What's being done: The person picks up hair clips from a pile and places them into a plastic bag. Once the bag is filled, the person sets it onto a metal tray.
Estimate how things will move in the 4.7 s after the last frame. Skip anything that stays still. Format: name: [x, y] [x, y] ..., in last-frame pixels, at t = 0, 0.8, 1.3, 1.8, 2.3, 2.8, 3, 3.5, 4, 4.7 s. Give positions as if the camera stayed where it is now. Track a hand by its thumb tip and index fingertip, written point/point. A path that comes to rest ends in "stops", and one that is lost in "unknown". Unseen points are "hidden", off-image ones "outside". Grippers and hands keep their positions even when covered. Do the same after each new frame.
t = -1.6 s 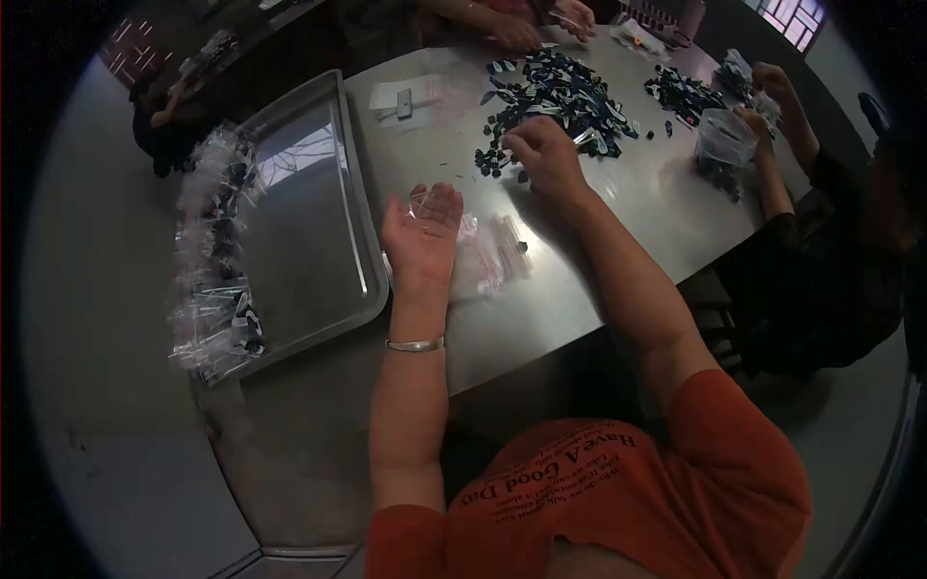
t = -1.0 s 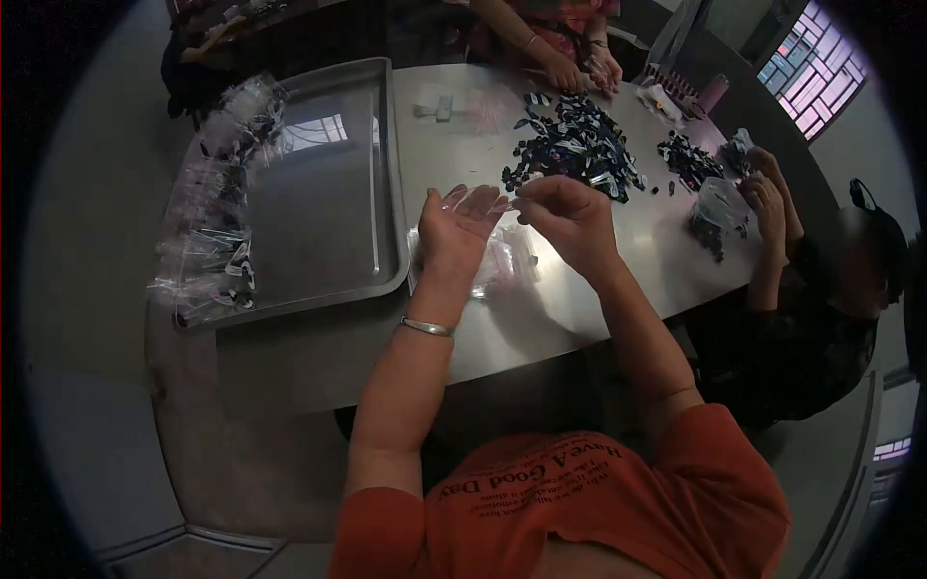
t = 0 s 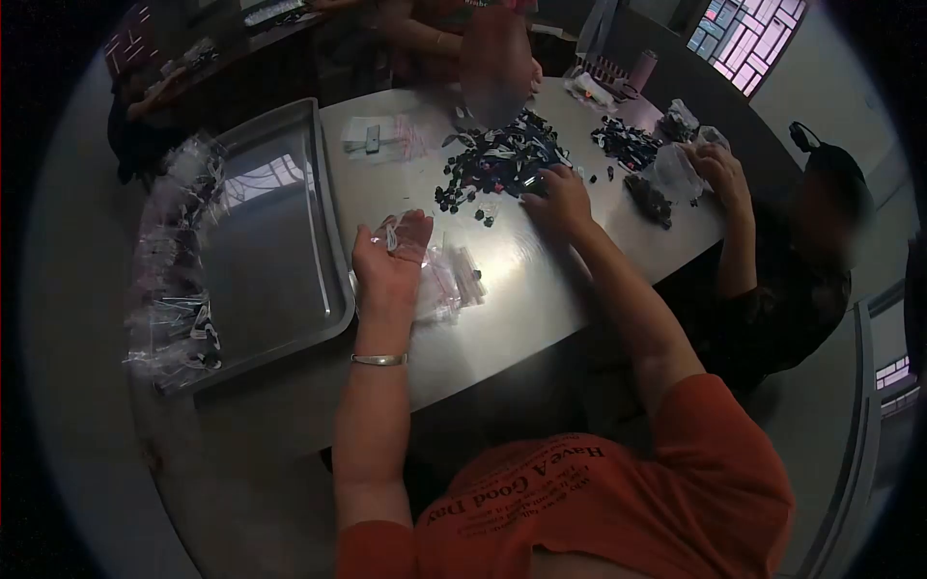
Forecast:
clear plastic bag of hair clips: [400, 236] [403, 239] [401, 233] [404, 235] [406, 233] [409, 234] [410, 232] [373, 235] [375, 233] [386, 230]
white hair clip: hidden hidden [471, 206] [422, 220] [406, 227] hidden hidden hidden hidden hidden
left hand: [359, 223]/[391, 218] [364, 223]/[394, 217] [361, 229]/[392, 220] [360, 230]/[394, 212] [366, 226]/[405, 201] [363, 227]/[396, 213] [373, 225]/[403, 212] [333, 231]/[361, 214] [338, 228]/[367, 211] [344, 229]/[372, 215]
right hand: [530, 196]/[539, 176] [530, 191]/[531, 186] [489, 215]/[490, 207] [436, 223]/[435, 215] [422, 225]/[419, 215] [425, 239]/[429, 198] [419, 244]/[420, 206] [488, 211]/[490, 203] [449, 210]/[431, 193] [440, 202]/[434, 198]

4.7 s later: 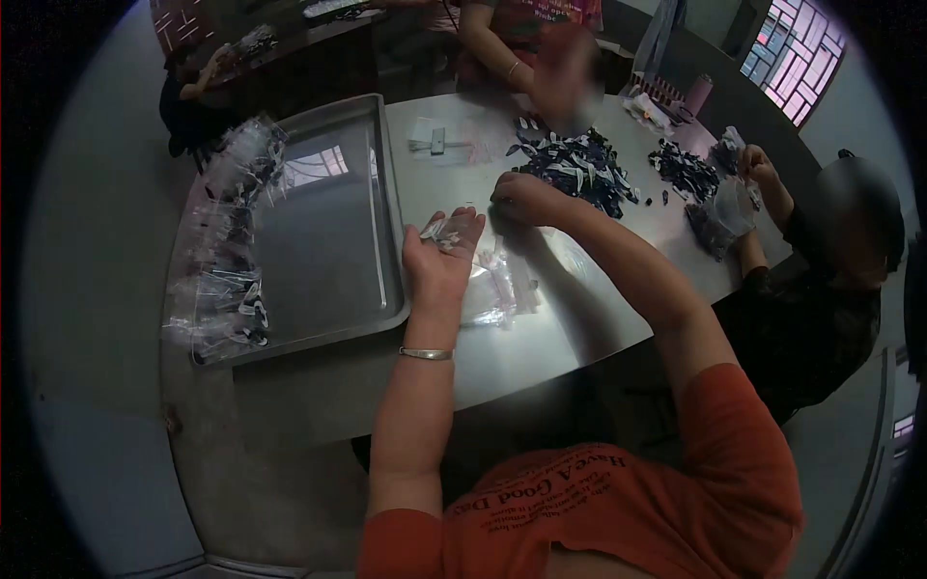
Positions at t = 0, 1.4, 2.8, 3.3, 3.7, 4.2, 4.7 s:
clear plastic bag of hair clips: [450, 232] [454, 231] [455, 231] [460, 232] [459, 232] [481, 218] [475, 216]
small dark hair clips: hidden hidden [502, 212] [492, 213] [464, 232] hidden hidden
left hand: [409, 226]/[437, 216] [419, 226]/[457, 199] [410, 229]/[450, 218] [411, 230]/[459, 213] [416, 232]/[448, 212] [453, 216]/[461, 210] [458, 219]/[467, 212]
right hand: [502, 210]/[497, 205] [471, 230]/[460, 205] [503, 231]/[498, 219] [499, 225]/[501, 211] [498, 236]/[508, 213] [505, 178]/[495, 151] [485, 182]/[473, 159]

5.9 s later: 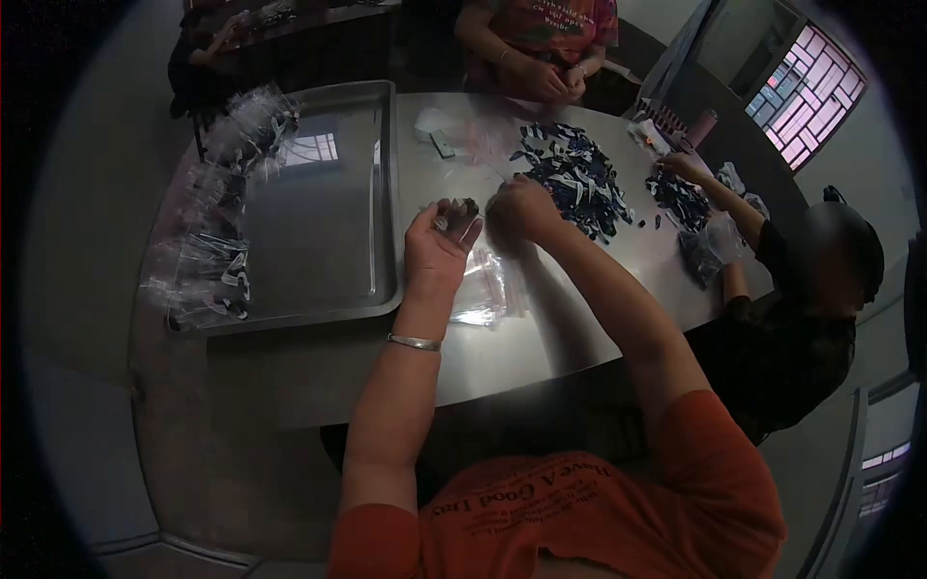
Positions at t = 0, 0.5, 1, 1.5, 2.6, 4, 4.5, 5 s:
clear plastic bag of hair clips: [455, 214] [464, 215] [481, 214] [507, 238] [221, 188] hidden hidden hidden
clear plastic zip bag: hidden hidden hidden hidden hidden hidden [531, 263] [500, 242]
left hand: [432, 206]/[444, 205] [443, 206]/[452, 206] [453, 204]/[468, 204] [517, 239]/[510, 230] [224, 193]/[220, 198] [453, 295]/[442, 276] [527, 245]/[508, 238] [492, 233]/[485, 237]
right hand: [498, 210]/[493, 199] [507, 174]/[513, 169] [496, 192]/[498, 187] [541, 241]/[524, 233] [533, 262]/[529, 257] [519, 277]/[522, 275] [547, 236]/[534, 244] [526, 232]/[516, 242]

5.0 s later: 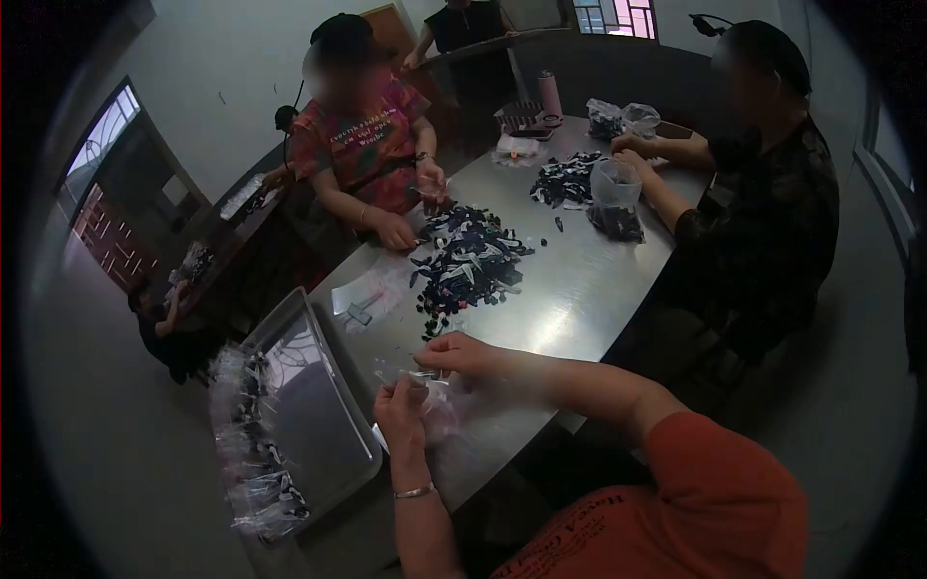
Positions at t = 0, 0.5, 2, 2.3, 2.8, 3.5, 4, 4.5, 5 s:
left hand: [403, 377]/[403, 381] [404, 381]/[389, 373] [408, 378]/[418, 384] [393, 378]/[408, 384] [394, 376]/[406, 380] [391, 378]/[399, 375] [375, 381]/[392, 365] [383, 379]/[394, 368] [383, 387]/[395, 373]
right hand: [420, 362]/[423, 370] [426, 376]/[429, 377] [426, 366]/[432, 375] [426, 347]/[421, 373] [428, 363]/[425, 366] [424, 370]/[420, 371] [425, 395]/[420, 395] [428, 395]/[411, 391] [433, 390]/[423, 388]

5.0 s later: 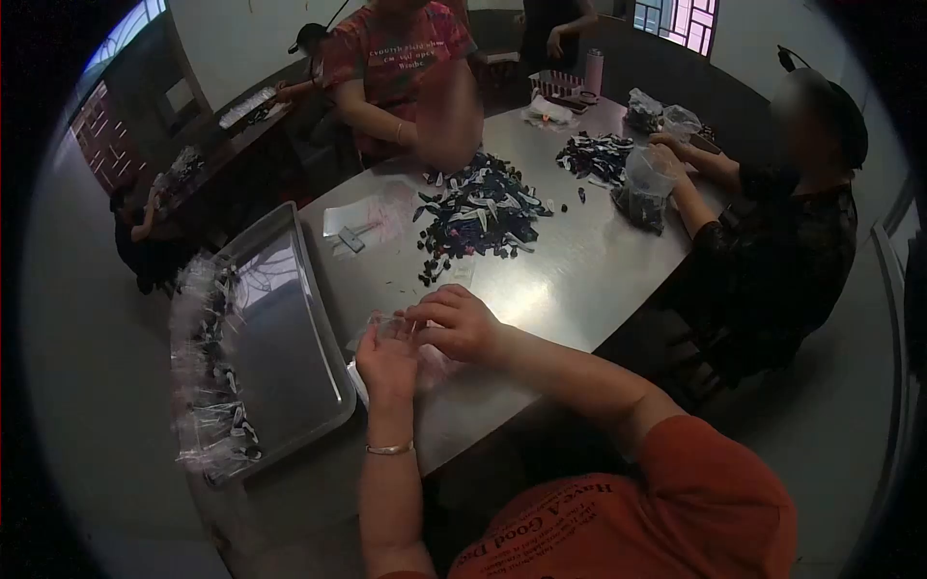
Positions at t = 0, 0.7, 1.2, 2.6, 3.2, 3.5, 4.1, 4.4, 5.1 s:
long white hair clip: hidden hidden hidden [420, 312] [403, 328] [404, 326] [388, 341] stops
left hand: [371, 323]/[388, 309] [360, 318]/[378, 309] [352, 320]/[371, 316] [348, 321]/[367, 318] [347, 325]/[369, 318] [345, 323]/[370, 316] [356, 325]/[383, 318] stops
right hand: [432, 336]/[423, 331] [406, 362]/[387, 326] [447, 330]/[438, 313] [438, 297]/[432, 296] [415, 323]/[413, 317] [420, 323]/[416, 317] [414, 310]/[416, 304] [467, 245]/[456, 230] [462, 243]/[462, 240]

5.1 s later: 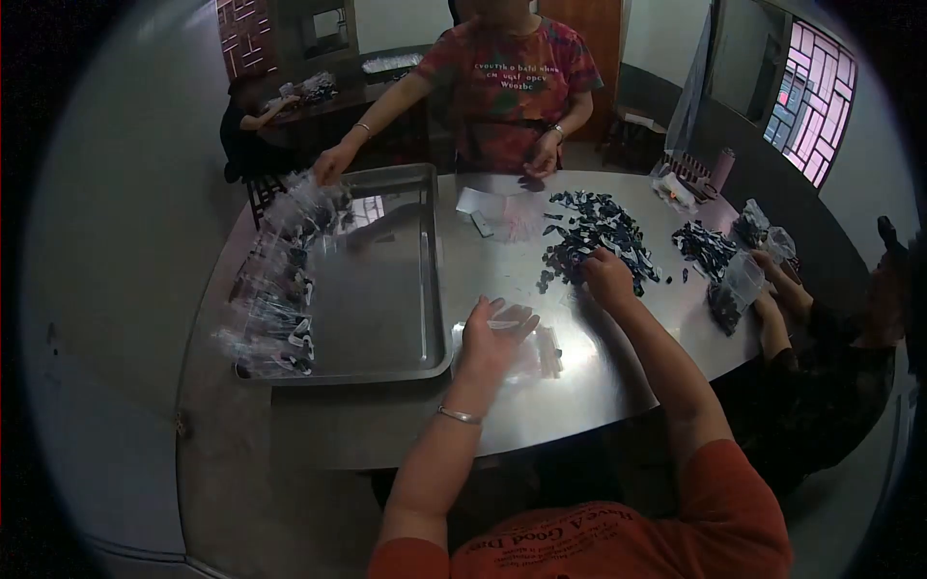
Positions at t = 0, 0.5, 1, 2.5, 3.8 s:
long dark hair clip: hidden [582, 285] [528, 321] [508, 327] hidden
right hand: [587, 271]/[588, 269] [596, 276]/[593, 273] [546, 329]/[544, 322] [600, 273]/[604, 272] [595, 300]/[596, 289]

